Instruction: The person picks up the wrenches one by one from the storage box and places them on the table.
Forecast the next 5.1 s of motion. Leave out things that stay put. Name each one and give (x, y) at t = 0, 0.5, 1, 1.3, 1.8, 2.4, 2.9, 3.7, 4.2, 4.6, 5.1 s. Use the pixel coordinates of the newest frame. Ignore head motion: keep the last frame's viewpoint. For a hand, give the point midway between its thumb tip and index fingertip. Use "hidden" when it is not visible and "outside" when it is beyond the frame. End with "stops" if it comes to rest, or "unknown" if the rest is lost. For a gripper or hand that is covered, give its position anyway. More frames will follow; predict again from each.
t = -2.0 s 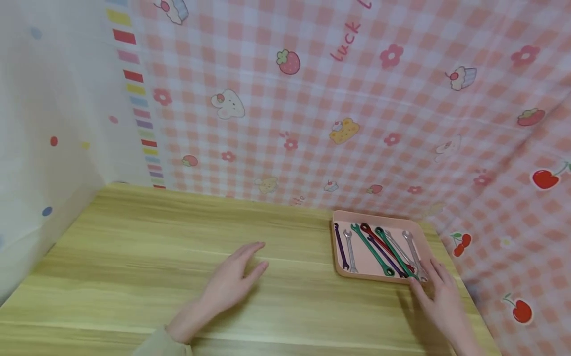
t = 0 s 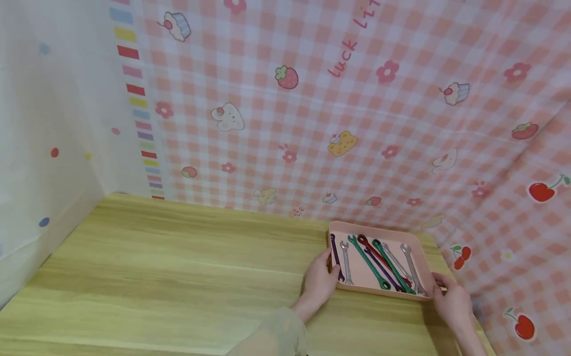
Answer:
pink plastic tray: (381, 260) (376, 261) (363, 263) (349, 265) (324, 267) (297, 272) (273, 275) (263, 278) stops
left hand: (331, 252) (325, 252) (312, 255) (297, 259) (272, 263) (245, 268) (220, 271) (210, 273) (211, 266) stops
right hand: (427, 274) (423, 275) (410, 279) (396, 281) (372, 283) (346, 289) (324, 294) (316, 294) (317, 294) (318, 291) (317, 277)

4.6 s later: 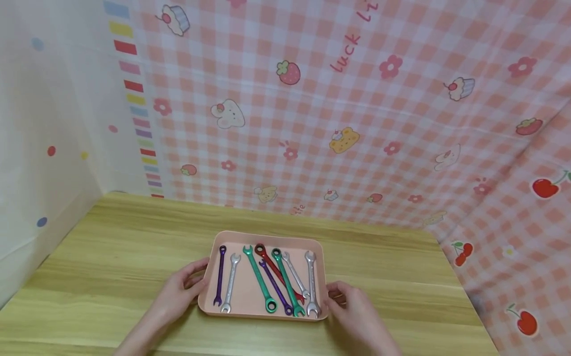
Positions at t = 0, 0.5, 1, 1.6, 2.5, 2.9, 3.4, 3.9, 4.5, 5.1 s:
right hand: (320, 290) (319, 275) (299, 260) (278, 252) (270, 247) (266, 248) (266, 251) (266, 253) (265, 253) (263, 258)

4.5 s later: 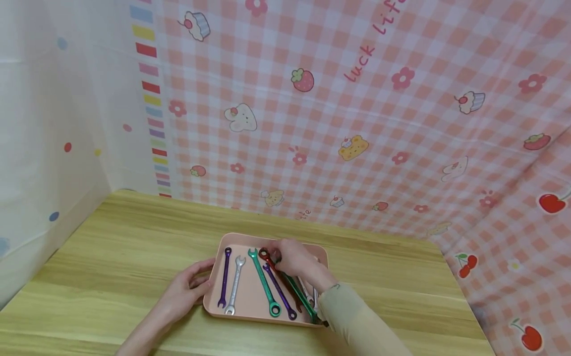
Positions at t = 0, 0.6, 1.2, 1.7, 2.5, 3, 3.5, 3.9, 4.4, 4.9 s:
green ratchet wrench: (298, 290) (298, 290) (301, 288) (304, 286) (310, 286) (313, 279) (335, 276) (348, 281) (359, 287) (354, 289)
right hand: (270, 257) (268, 261) (273, 260) (282, 254) (298, 252) (309, 245) (336, 239) (345, 243) (352, 247) (349, 250)

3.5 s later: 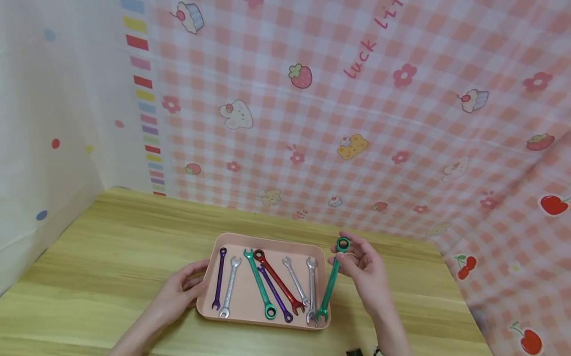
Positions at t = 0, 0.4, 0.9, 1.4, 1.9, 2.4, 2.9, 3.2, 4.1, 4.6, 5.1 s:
green ratchet wrench: (333, 278) (346, 284) (357, 289) (352, 291) (348, 294) (347, 297) (346, 301) (345, 305) stops
right hand: (334, 240) (343, 244) (350, 249) (347, 251) (344, 255) (342, 261) (339, 265) (338, 269) stops

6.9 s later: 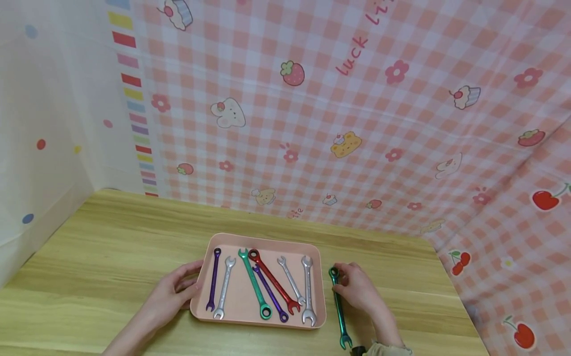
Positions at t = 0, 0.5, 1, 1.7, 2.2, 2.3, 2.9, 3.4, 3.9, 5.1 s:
green ratchet wrench: (340, 308) (335, 284) stops
right hand: (331, 271) (331, 263) (330, 254) (325, 251) (320, 253) (318, 253) (306, 259) (293, 260) (280, 260) (260, 252)

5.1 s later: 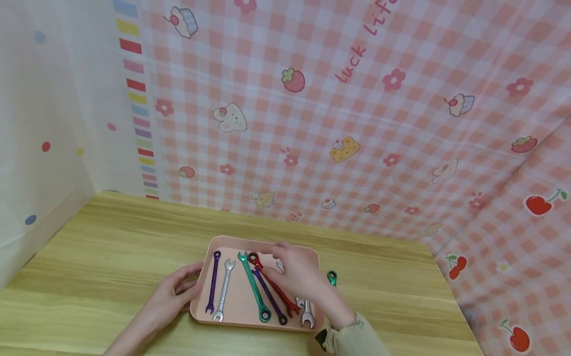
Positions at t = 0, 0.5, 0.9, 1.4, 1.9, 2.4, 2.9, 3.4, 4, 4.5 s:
right hand: (260, 254) (258, 253) (251, 250) (250, 251) (248, 252) (248, 255) (247, 256) (246, 259) (251, 266) (256, 262)

